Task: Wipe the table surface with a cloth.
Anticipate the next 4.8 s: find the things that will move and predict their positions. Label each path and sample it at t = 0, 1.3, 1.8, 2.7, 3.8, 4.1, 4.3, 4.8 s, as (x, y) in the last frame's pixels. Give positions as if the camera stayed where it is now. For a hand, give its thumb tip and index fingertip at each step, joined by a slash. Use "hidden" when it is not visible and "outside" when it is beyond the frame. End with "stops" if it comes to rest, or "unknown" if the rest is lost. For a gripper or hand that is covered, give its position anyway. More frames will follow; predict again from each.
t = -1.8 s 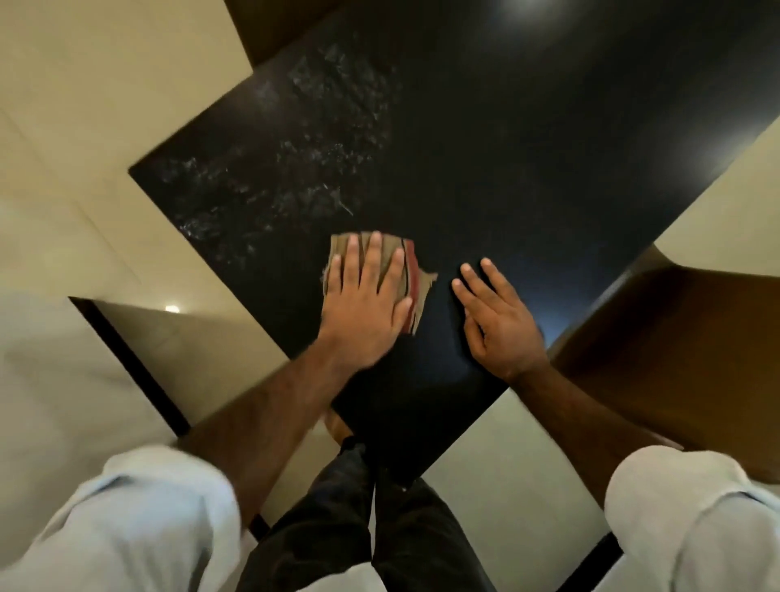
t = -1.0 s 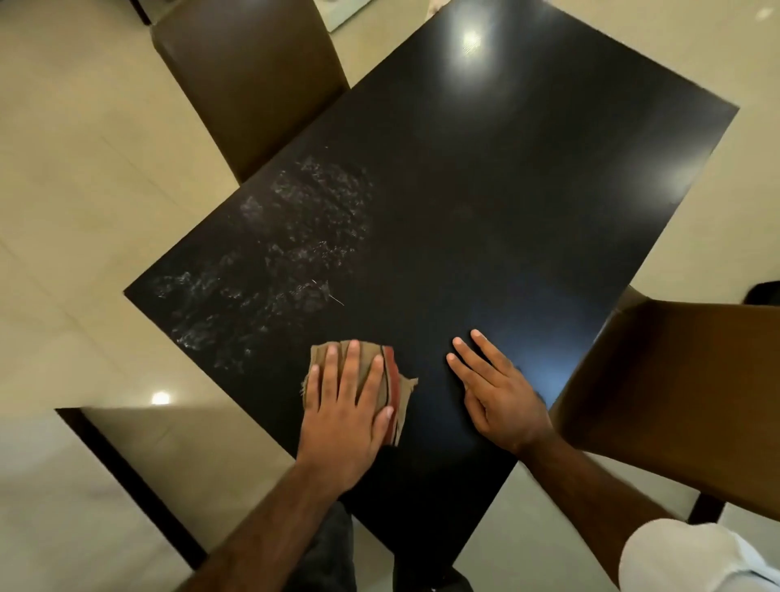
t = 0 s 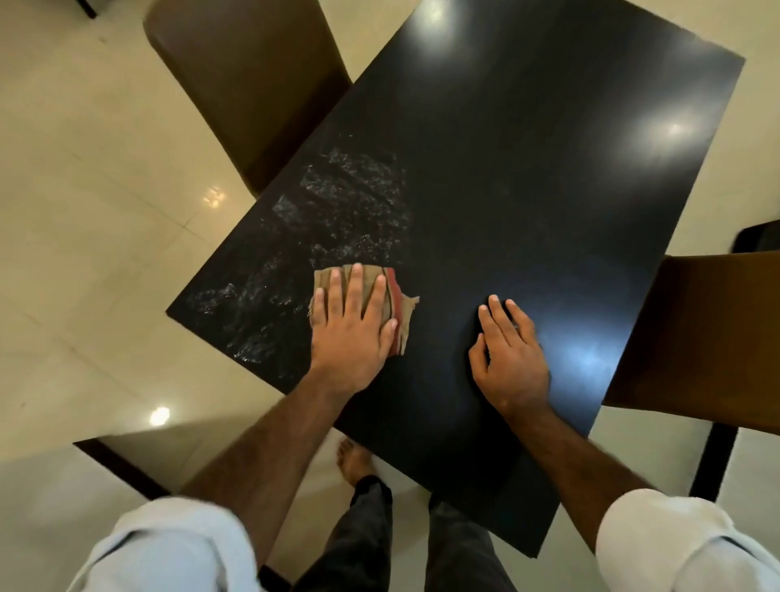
tan cloth with red stripe: (361, 309) (284, 308) (292, 363) (248, 242) (298, 216) (341, 136) (323, 186) (338, 159)
left hand: (391, 318)/(375, 274) (317, 309)/(291, 271) (324, 370)/(296, 328) (267, 246)/(237, 217) (322, 224)/(311, 188) (360, 142)/(349, 112) (349, 195)/(341, 162) (264, 203)/(252, 182)
right hand: (481, 336)/(489, 308) (378, 313)/(394, 275) (377, 316)/(393, 273) (375, 316)/(396, 270) (377, 314)/(396, 271) (378, 318)/(397, 274) (379, 295)/(395, 265) (306, 171)/(319, 142)

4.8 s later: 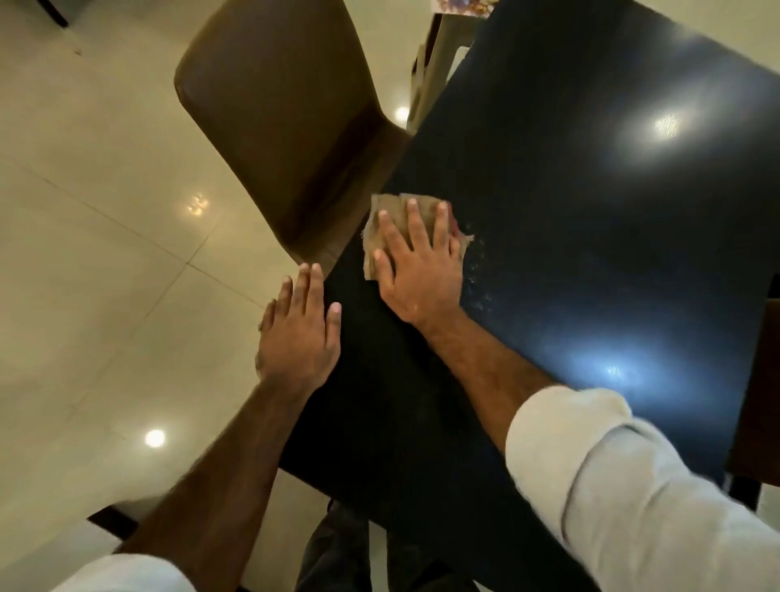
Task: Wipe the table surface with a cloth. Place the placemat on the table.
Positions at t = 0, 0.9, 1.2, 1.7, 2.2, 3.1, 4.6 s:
tan cloth with red stripe: (414, 237) (445, 216) (464, 383) (511, 359) (496, 340) outside outside
left hand: (337, 299)/(313, 266) (369, 313)/(343, 267) (369, 314)/(344, 268) (382, 325)/(358, 276) (427, 396)/(416, 347) (511, 490)/(492, 430) outside
right hand: (380, 254)/(389, 215) (412, 233)/(423, 194) (427, 404)/(439, 349) (474, 376)/(491, 329) (457, 356)/(474, 313) outside/(605, 560) outside

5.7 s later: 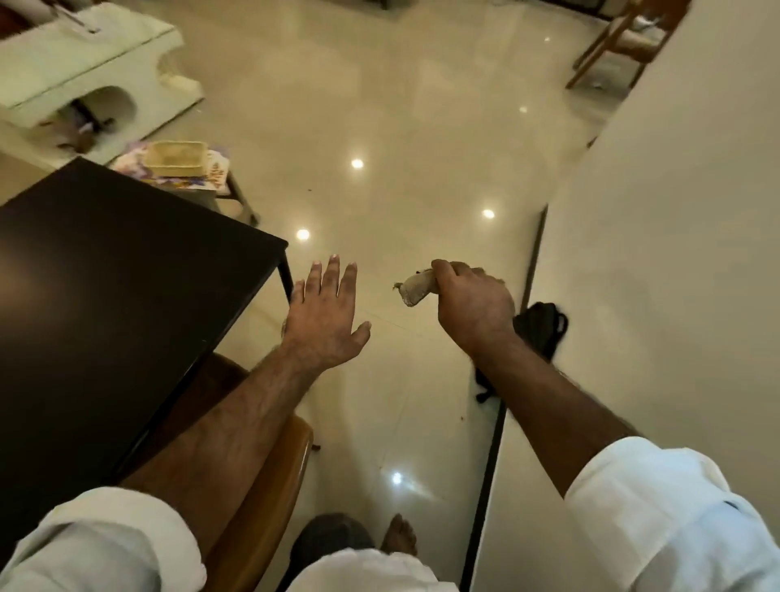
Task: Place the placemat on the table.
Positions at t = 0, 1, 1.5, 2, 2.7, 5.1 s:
tan cloth with red stripe: (420, 286) (290, 123) (229, 101) (169, 102) (155, 142) (175, 165)
purple floral placemat: (171, 167) (171, 167) (171, 167) (171, 167) (171, 167) (150, 105)
left hand: (368, 320)/(346, 259) (287, 151)/(248, 118) (241, 113)/(199, 98) (159, 100)/(162, 98) (149, 142)/(154, 147) (165, 170)/(168, 178)
right hand: (456, 293)/(442, 269) (308, 113)/(297, 110) (237, 87)/(226, 80) (179, 94)/(165, 90) (163, 131)/(161, 136) (178, 77)/(175, 73)

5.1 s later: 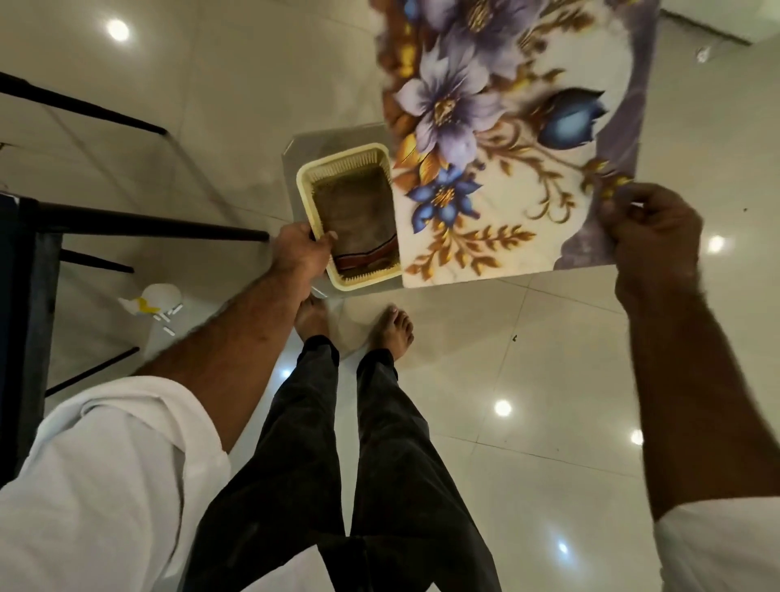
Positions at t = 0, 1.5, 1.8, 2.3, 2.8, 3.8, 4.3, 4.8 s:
yellow plastic basket: (353, 217) (336, 344) (336, 344) hidden hidden hidden hidden hidden
purple floral placemat: (512, 128) outside hidden outside outside outside outside outside
right hand: (582, 218)/(586, 217) outside unknown

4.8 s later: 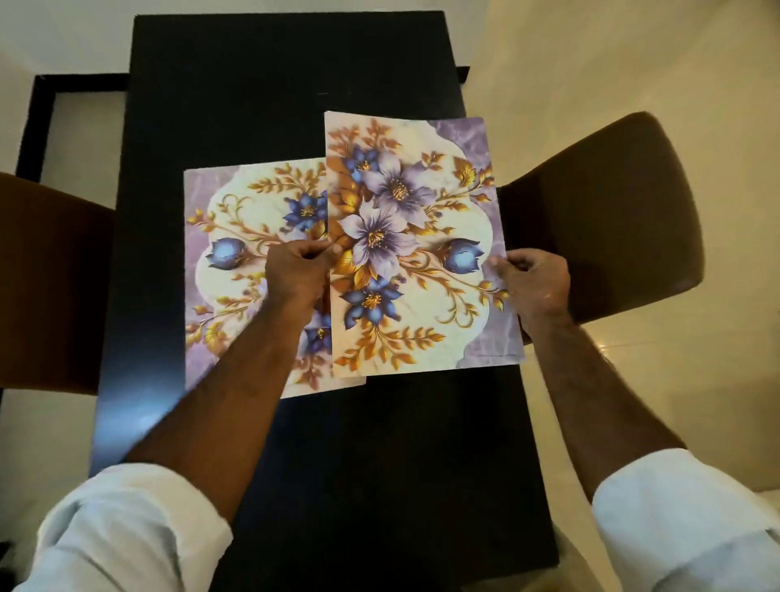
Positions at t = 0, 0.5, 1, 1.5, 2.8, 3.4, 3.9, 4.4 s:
purple floral placemat: (271, 276) (271, 276) (271, 276) (271, 276) (225, 275) (222, 277) (228, 275) (188, 277)
left hand: (337, 245)/(329, 249) (345, 244)/(334, 245) (350, 244)/(337, 244) (352, 246)/(339, 253) (192, 293)/(129, 304) (185, 290)/(126, 291) (190, 282)/(146, 288) (128, 291)/(103, 291)
right hand: (492, 259)/(499, 259) (485, 252)/(494, 254) (488, 253)/(498, 258) (487, 253)/(500, 263) (260, 333)/(280, 321) (261, 300)/(308, 292) (270, 303)/(316, 287) (232, 304)/(281, 285)

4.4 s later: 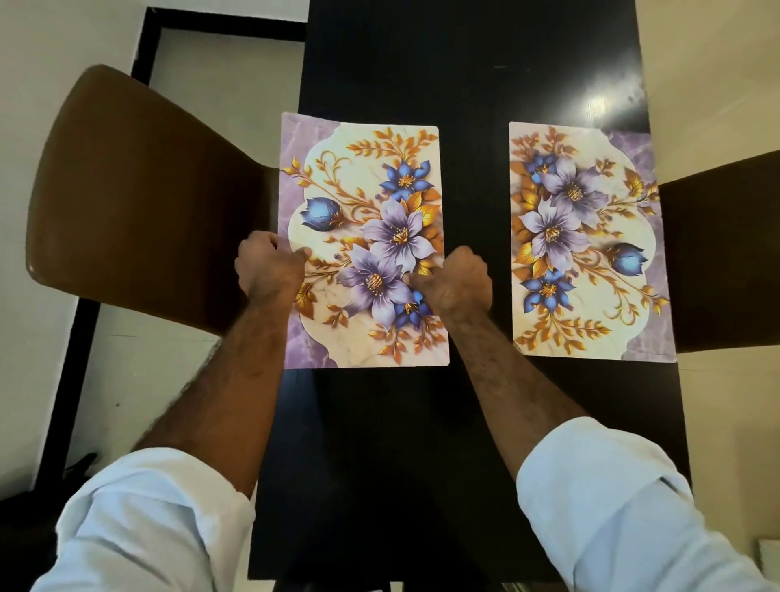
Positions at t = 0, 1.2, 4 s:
purple floral placemat: (362, 240) (373, 226) (370, 224)
left hand: (307, 246)/(280, 242) (292, 225)/(285, 225) (295, 220)/(282, 221)
right hand: (406, 275)/(449, 263) (441, 245)/(449, 246) (447, 242)/(456, 250)

